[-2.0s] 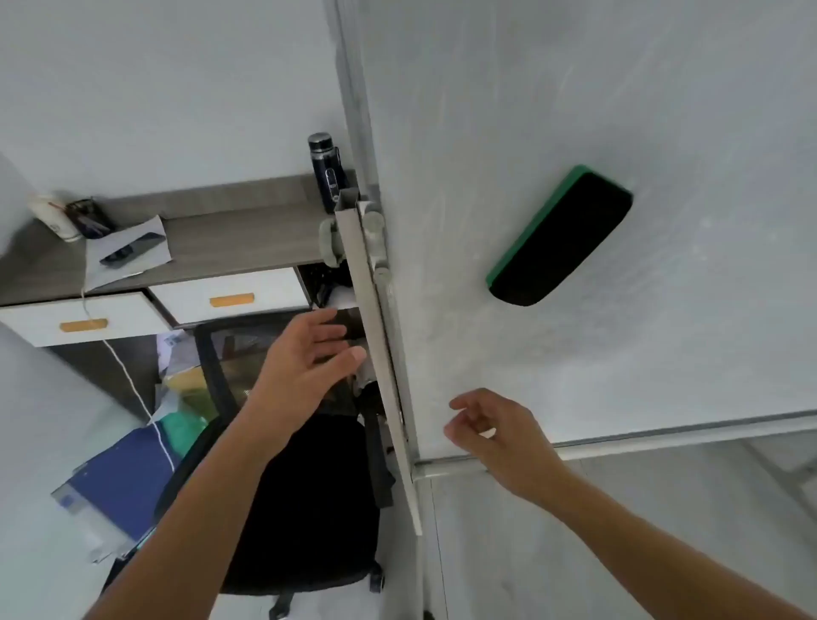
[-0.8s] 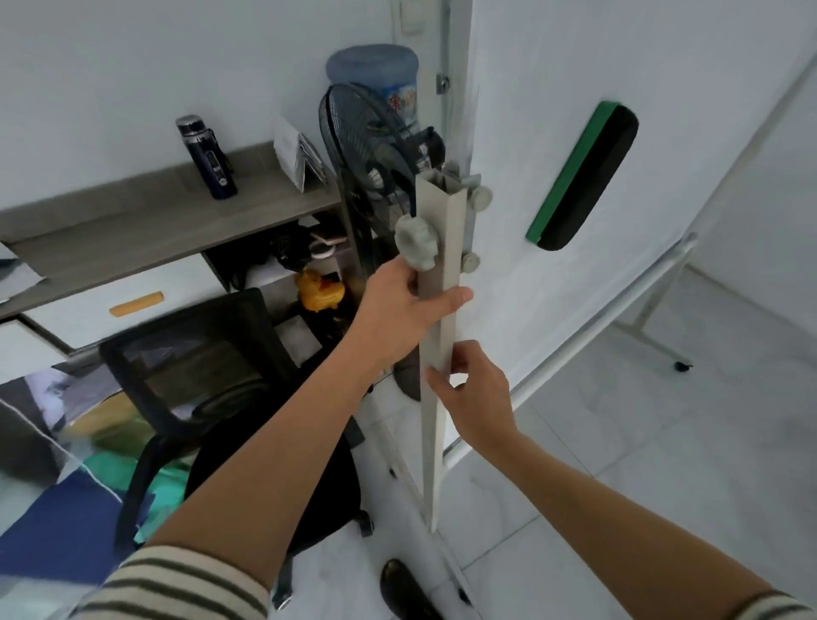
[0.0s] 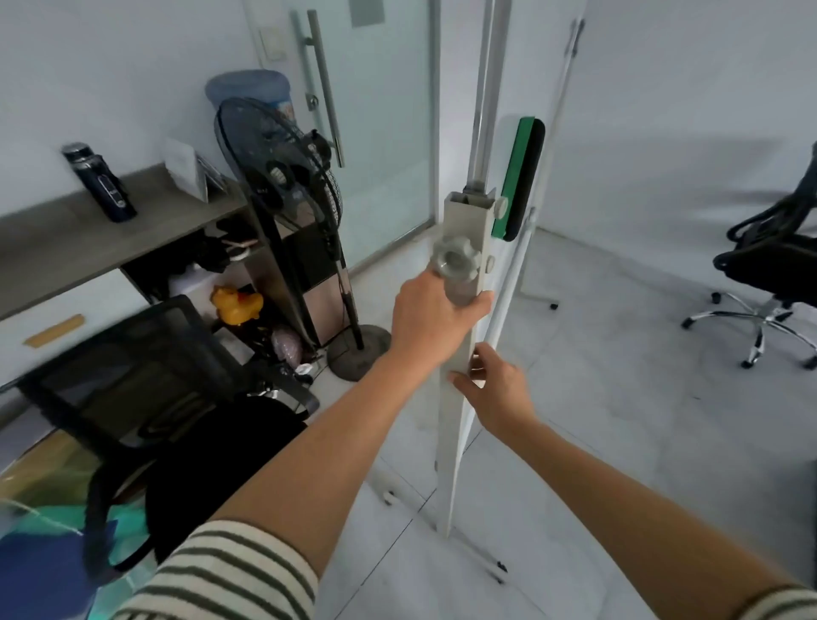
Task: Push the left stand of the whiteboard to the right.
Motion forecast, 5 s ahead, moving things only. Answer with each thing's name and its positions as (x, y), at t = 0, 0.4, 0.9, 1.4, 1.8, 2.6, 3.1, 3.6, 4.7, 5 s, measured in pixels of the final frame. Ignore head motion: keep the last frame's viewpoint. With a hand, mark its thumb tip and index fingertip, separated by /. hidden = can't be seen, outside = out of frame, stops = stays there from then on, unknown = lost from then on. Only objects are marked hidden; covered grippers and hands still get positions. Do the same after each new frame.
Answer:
whiteboard on wheeled stand: (517, 192) (541, 289) (592, 447) outside outside hidden hidden hidden hidden hidden
left hand: (495, 290)/(466, 286) (571, 448)/(500, 436) outside unknown
right hand: (451, 373)/(463, 367) (486, 517)/(499, 498) outside unknown

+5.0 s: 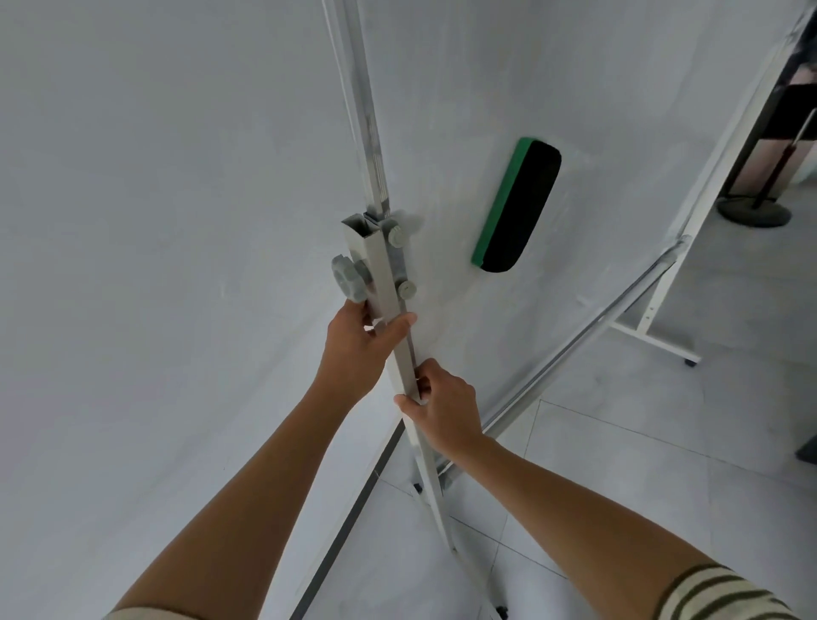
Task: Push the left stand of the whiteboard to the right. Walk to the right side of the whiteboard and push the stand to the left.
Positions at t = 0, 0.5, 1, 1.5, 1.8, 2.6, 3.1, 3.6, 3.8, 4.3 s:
whiteboard on wheeled stand: (549, 230) (529, 244) (529, 244) (529, 244) (529, 244) (512, 143) (467, 156) (451, 169) (480, 168) (552, 143)
left hand: (408, 312)/(394, 297) (411, 493)/(408, 487) (702, 504)/(702, 499) (754, 308)/(758, 305) (784, 190)/(786, 189) (744, 120)/(744, 115) (683, 120)/(684, 112) (661, 41)/(653, 41) (661, 22)/(657, 24) (636, 44)/(647, 32)
right hand: (393, 391)/(414, 378) (525, 486)/(532, 477) outside outside outside (730, 80)/(720, 86) (653, 77)/(642, 87) (634, 91)/(618, 89) (633, 98)/(618, 90) (632, 107)/(612, 114)

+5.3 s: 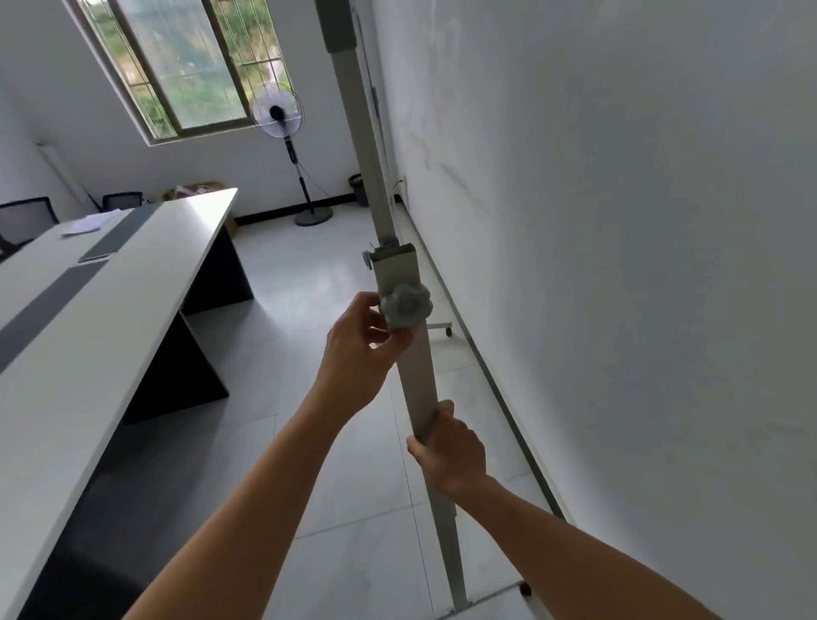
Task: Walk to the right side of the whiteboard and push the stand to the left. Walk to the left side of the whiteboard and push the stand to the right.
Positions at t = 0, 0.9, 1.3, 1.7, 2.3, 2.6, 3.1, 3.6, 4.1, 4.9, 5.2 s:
whiteboard on wheeled stand: (389, 256) (391, 165) (380, 146) (378, 128) (373, 116) (373, 116) (457, 187) stops
left hand: (412, 329)/(397, 304) (395, 178)/(387, 173) (385, 152)/(379, 148) (378, 133)/(374, 130) (375, 116)/(372, 113) (375, 114)/(371, 110) (300, 181)/(300, 183) (253, 193)/(253, 194) (243, 163)/(244, 162) (282, 130)/(283, 130) (313, 114)/(314, 117)
right hand: (404, 432)/(431, 409) (394, 256)/(410, 246) (385, 220)/(399, 213) (379, 191)/(391, 186) (376, 165)/(386, 161) (376, 161)/(386, 158) (359, 194)/(364, 197) (328, 183)/(329, 184) (309, 149)/(310, 150) (330, 138)/(331, 139) (345, 126)/(346, 126)

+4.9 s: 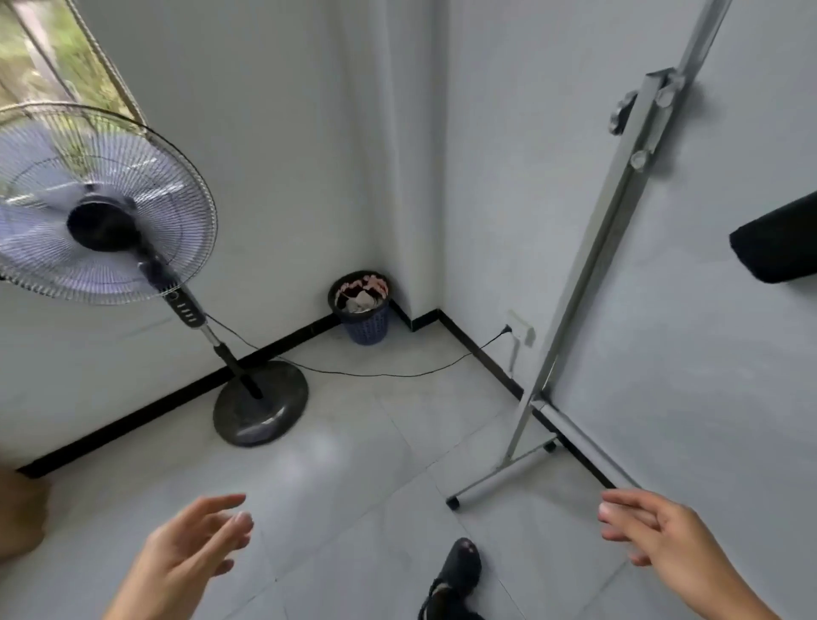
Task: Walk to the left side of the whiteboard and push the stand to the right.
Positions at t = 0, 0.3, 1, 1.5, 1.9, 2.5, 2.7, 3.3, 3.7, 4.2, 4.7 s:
whiteboard on wheeled stand: (721, 332) (721, 332) outside outside outside (589, 386) (502, 364) (266, 344) (101, 359) outside (483, 298)
left hand: (247, 520)/(253, 507) (379, 307)/(373, 310) (603, 202)/(639, 194) (541, 201)/(558, 202) (401, 223)/(410, 216) (205, 264)/(240, 255) (111, 285)/(153, 272) outside outside outside outside
right hand: (600, 512)/(596, 502) (564, 354)/(565, 348) (541, 267)/(573, 269) (508, 262)/(522, 283) (397, 278)/(406, 293) (244, 321)/(256, 336) (171, 342)/(186, 353) outside outside outside outside

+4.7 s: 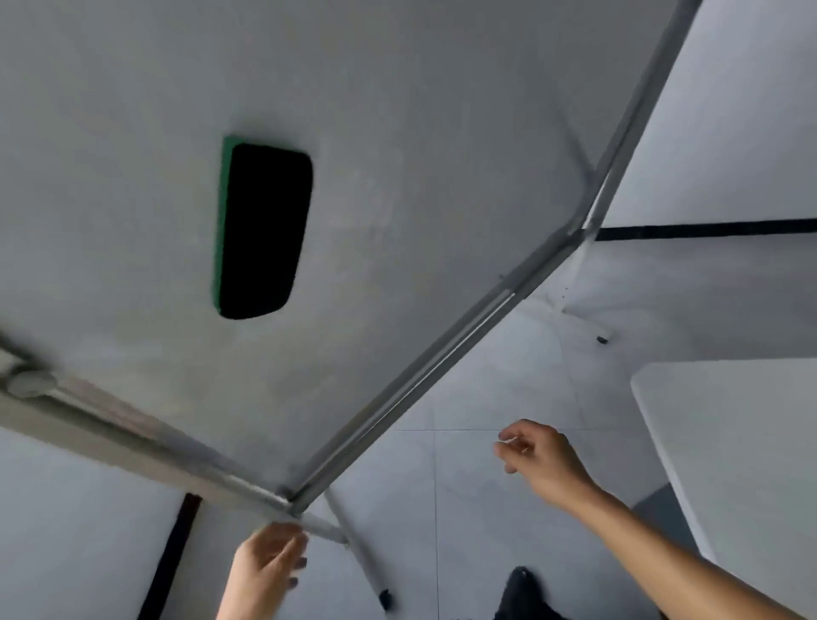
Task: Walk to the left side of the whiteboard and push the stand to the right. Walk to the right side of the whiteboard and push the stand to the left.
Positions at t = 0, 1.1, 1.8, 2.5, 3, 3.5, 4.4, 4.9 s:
whiteboard on wheeled stand: (370, 205) (370, 205) (370, 205) (521, 28) (449, 37) outside outside (260, 7)
left hand: (310, 542)/(306, 542) (560, 220)/(546, 237) (633, 158)/(632, 157) (582, 142)/(586, 140) (536, 65)/(531, 67) outside/(463, 4) (341, 15)/(332, 20) (277, 19)/(268, 31)
right hand: (495, 449)/(499, 447) (649, 218)/(645, 221) (688, 111)/(683, 114) (587, 78)/(578, 80) (513, 88)/(502, 92) (467, 105)/(452, 105) (362, 120)/(349, 121) (309, 129)/(296, 131)

